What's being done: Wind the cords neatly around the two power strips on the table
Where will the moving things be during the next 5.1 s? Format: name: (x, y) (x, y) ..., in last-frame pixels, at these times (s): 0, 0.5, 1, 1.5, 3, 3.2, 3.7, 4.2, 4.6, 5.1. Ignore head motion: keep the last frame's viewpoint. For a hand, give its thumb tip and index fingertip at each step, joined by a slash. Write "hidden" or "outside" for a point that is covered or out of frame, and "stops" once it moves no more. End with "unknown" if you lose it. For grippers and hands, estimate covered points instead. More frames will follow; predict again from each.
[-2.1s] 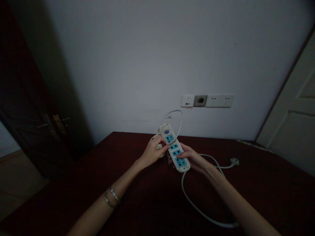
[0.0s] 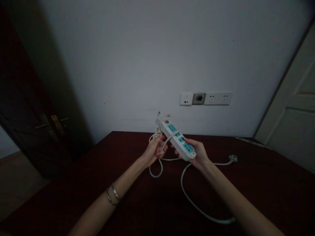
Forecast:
white power strip with blue sockets and cord: (178, 139) (171, 144) (170, 146) (172, 151) (171, 164) (170, 162) (171, 159) (171, 167) (183, 175) (171, 161)
left hand: (163, 135)/(167, 141) (169, 143)/(164, 147) (167, 144)/(163, 147) (169, 148)/(168, 148) (173, 165)/(177, 154) (173, 165)/(175, 151) (171, 162)/(175, 149) (175, 159)/(177, 153) (188, 169)/(189, 157) (174, 155)/(178, 148)
right hand: (182, 139)/(173, 139) (177, 146)/(169, 141) (201, 145)/(204, 146) unknown

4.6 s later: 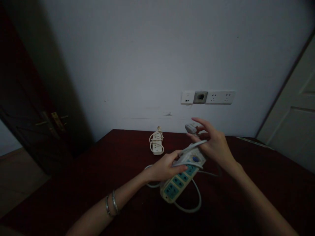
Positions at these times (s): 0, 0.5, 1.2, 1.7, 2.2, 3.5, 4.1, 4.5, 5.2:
white power strip with blue sockets and cord: (183, 174) (170, 160) (160, 157) (155, 153) (160, 148) (177, 176) (154, 161) (157, 149) (160, 153)
left hand: (187, 168)/(189, 156) (174, 154)/(177, 147) (165, 153)/(170, 147) (157, 149)/(163, 143) (162, 137)/(164, 137) (183, 175)/(186, 158) (161, 159)/(166, 151) (160, 144)/(163, 139) (164, 141)/(163, 137)
right hand: (190, 135)/(191, 121) (198, 128)/(192, 122) unknown

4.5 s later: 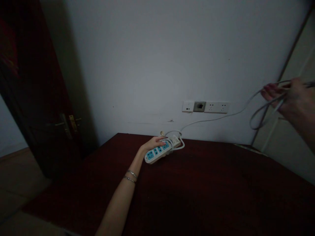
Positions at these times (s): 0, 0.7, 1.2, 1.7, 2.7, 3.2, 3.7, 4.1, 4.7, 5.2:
white power strip with blue sockets and cord: (162, 149) (166, 153) (171, 154) (170, 156) (174, 157) (166, 146) (166, 144) (168, 140) (176, 138) (167, 129)
left hand: (166, 145)/(168, 141) (169, 142)/(168, 139) (175, 149)/(176, 145) (177, 152)/(175, 145) (179, 155)/(178, 146) (169, 140)/(167, 142) unknown

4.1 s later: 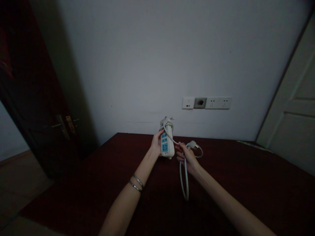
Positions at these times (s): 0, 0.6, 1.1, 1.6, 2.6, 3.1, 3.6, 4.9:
white power strip with blue sockets and cord: (167, 139) (175, 136) (166, 128) (159, 127) (172, 138) (172, 145) (172, 155) (168, 139)
left hand: (164, 130)/(169, 132) (172, 132)/(173, 128) (162, 125)/(162, 123) (160, 128)/(155, 120) (169, 138)/(172, 129) (167, 148)/(174, 133) (167, 158)/(178, 146) (161, 144)/(167, 134)
right hand: (178, 142)/(181, 147) (181, 140)/(182, 144) (164, 150)/(162, 157) (169, 154)/(169, 161) (200, 137)/(198, 136) (192, 140)/(192, 142) (194, 109)/(193, 113) (185, 150)/(193, 153)

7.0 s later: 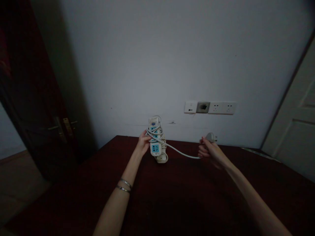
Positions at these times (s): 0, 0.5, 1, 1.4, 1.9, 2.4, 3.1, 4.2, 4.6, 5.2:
white power strip with blue sockets and cord: (156, 137) (165, 143) (167, 146) (169, 149) (171, 153) (175, 155) (182, 156) (181, 165) (182, 153) (183, 154)
left hand: (152, 138)/(151, 130) (161, 144)/(164, 135) (159, 146)/(165, 138) (160, 147)/(164, 141) (167, 141)/(170, 142) (172, 143)/(175, 144) (183, 145)/(179, 139) (177, 152)/(177, 141) (180, 148)/(177, 139) (179, 148)/(177, 142)
right hand: (200, 137)/(200, 146) (200, 137)/(200, 147) (187, 148)/(186, 152) (187, 148)/(183, 149) (186, 147)/(183, 159) (185, 152)/(183, 159) (187, 147)/(190, 157) (186, 154)/(191, 162) (187, 151)/(186, 156) (187, 154)/(186, 158)

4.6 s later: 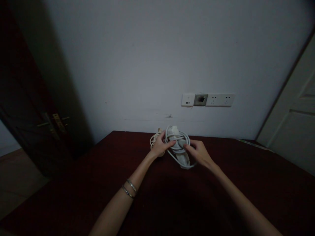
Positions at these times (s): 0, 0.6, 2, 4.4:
white power strip with blue sockets and cord: (178, 147) (179, 148) (175, 150) (165, 146)
left hand: (176, 142)/(173, 132) (175, 142)/(173, 136) (172, 138)/(170, 137) (164, 130)/(162, 130)
right hand: (184, 144)/(182, 149) (183, 148)/(182, 152) (183, 145)/(180, 139) (252, 127)/(251, 105)

